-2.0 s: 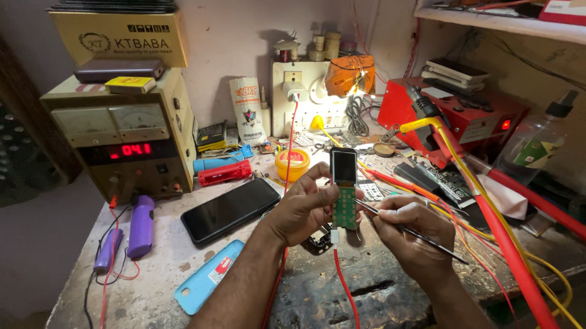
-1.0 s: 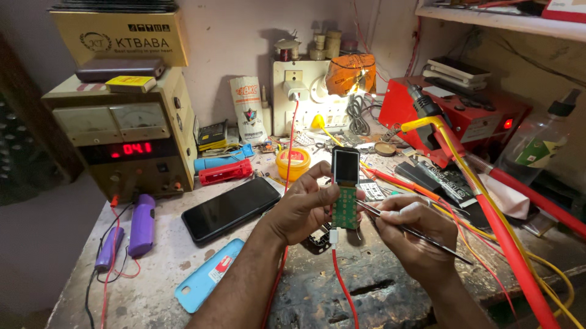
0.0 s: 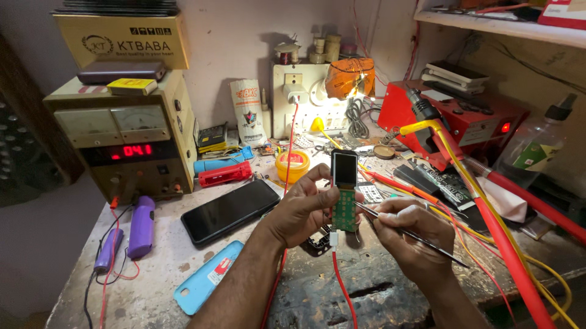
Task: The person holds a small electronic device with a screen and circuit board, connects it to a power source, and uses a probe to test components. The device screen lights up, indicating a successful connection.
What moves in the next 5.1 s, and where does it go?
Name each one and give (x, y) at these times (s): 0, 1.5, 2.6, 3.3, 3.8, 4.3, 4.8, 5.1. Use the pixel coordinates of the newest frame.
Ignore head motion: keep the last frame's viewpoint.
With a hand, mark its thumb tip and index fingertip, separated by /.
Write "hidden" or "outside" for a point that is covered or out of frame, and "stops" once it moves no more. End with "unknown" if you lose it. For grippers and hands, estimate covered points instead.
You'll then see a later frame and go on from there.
phone circuit board with screen: (344, 192) (343, 189) (341, 183) (365, 202) (379, 210) (380, 208) (373, 200) (376, 192)
metal tweezers: (411, 235) (420, 232) (386, 244) hidden hidden hidden hidden hidden
red phone battery: hidden hidden (340, 167) (362, 200) (340, 203) (348, 221) (356, 249) (356, 249)
red USB cable: (341, 279) (342, 276) (359, 279) (378, 294) (392, 301) (388, 302) (386, 293) (388, 288)
left hand: (334, 191)/(338, 179) (332, 189)/(336, 176) (345, 182)/(335, 174) (372, 205)/(360, 192) (342, 203)/(345, 186) (357, 224)/(358, 214) (380, 216)/(372, 213) (385, 211)/(369, 208)
right hand: (377, 224)/(384, 222) (385, 221)/(391, 216) (385, 253)/(399, 240) (368, 235)/(370, 225) (399, 235)/(385, 223) (399, 240)/(382, 220) (393, 230)/(377, 215) (388, 222)/(378, 209)

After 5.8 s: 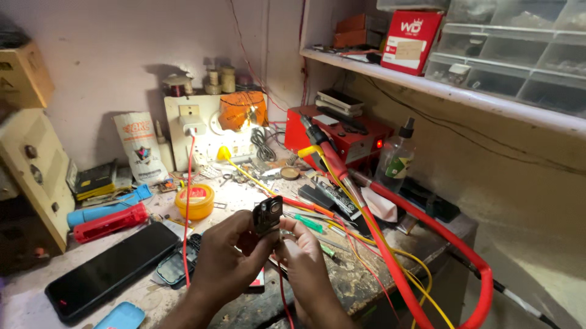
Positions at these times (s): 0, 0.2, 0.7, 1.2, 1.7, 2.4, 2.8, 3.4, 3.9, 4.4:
red USB cable: (284, 300) (283, 287) (288, 299) (288, 303) (287, 305) (288, 307) (288, 306) stops
left hand: (275, 239)/(269, 235) (276, 242)/(269, 238) (269, 232)/(260, 227) (271, 234)/(261, 233) (273, 234)/(261, 241) stops
right hand: (279, 239)/(274, 225) (282, 235)/(275, 222) (280, 249)/(275, 226) (283, 245)/(273, 230) (284, 243)/(273, 234) (287, 248)/(280, 241) stops

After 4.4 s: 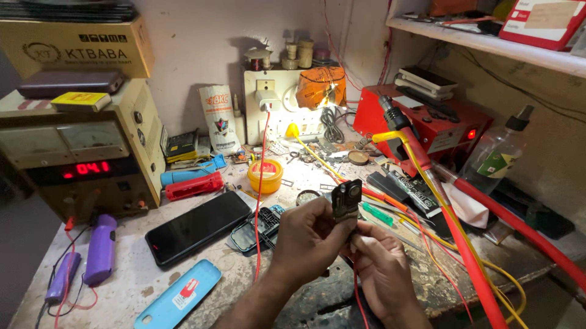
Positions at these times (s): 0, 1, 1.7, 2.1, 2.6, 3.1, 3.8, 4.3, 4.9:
phone circuit board with screen: (346, 206) (351, 209) (353, 210) (353, 211) (350, 210) (355, 213) (335, 205) (332, 205) (325, 195)
red USB cable: (357, 291) (356, 291) (358, 293) (357, 292) (360, 296) (359, 294) (362, 296) (361, 296) (365, 306)
left hand: (353, 220)/(340, 228) (356, 224)/(339, 232) (358, 226)/(341, 233) (357, 225)/(341, 233) (357, 224)/(341, 232) (358, 229)/(344, 232) (344, 221)/(339, 218) (340, 218)/(335, 219) (330, 202)/(329, 207)
right hand: (362, 237)/(349, 225) (362, 236)/(351, 227) (365, 240)/(355, 226) (364, 237)/(353, 228) (364, 239)/(352, 227) (363, 238)/(352, 227) (358, 230)/(345, 229) (360, 231)/(350, 231) (345, 236)/(335, 233)

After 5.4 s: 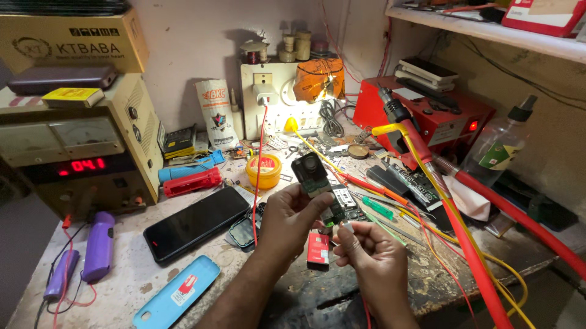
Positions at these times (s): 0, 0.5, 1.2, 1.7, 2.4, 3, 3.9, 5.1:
phone circuit board with screen: (318, 187) (320, 204) (332, 222) (336, 228) (337, 228) (340, 233) (331, 217) (251, 175)
red USB cable: (366, 309) (390, 302) (401, 284) (399, 277) (400, 275) (401, 276) (401, 277) (335, 207)
left hand: (331, 197)/(328, 196) (339, 212)/(343, 193) (360, 224)/(353, 208) (372, 236)/(356, 212) (371, 240)/(359, 216) (375, 239)/(362, 217) (362, 224)/(354, 201) (276, 172)/(275, 164)
right hand: (342, 230)/(341, 227) (367, 219)/(368, 206) (377, 220)/(376, 209) (382, 216)/(383, 206) (387, 221)/(390, 209) (389, 220)/(389, 207) (378, 223)/(386, 203) (273, 111)/(276, 92)

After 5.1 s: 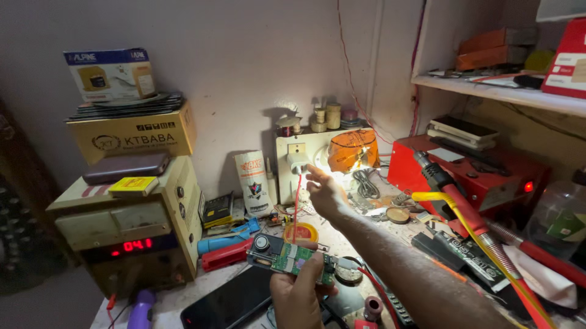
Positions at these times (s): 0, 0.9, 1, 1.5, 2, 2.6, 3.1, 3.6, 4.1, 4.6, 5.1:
phone circuit board with screen: (290, 259) (283, 254) (283, 253) (284, 256) (279, 251) stops
red USB cable: (384, 297) (373, 290) (370, 288) (375, 289) (370, 285) (374, 286) (375, 290) (362, 289) (363, 292) (375, 291) (375, 292)
left hand: (316, 255)/(314, 245) (311, 249)/(309, 241) (311, 250)/(310, 241) (310, 249)/(309, 240) (307, 249)/(305, 240) (307, 249)/(307, 240) (304, 246)/(306, 240) (312, 250)/(310, 241) stops
right hand: (308, 183)/(309, 165) (315, 171)/(300, 156) (315, 174)/(299, 158) (294, 175)/(289, 155) (305, 166)/(307, 162) (296, 157)/(309, 161) (319, 175)/(310, 162) (302, 158)/(285, 169) (293, 164)/(284, 176) (299, 179)/(305, 170) (313, 179)/(317, 166)

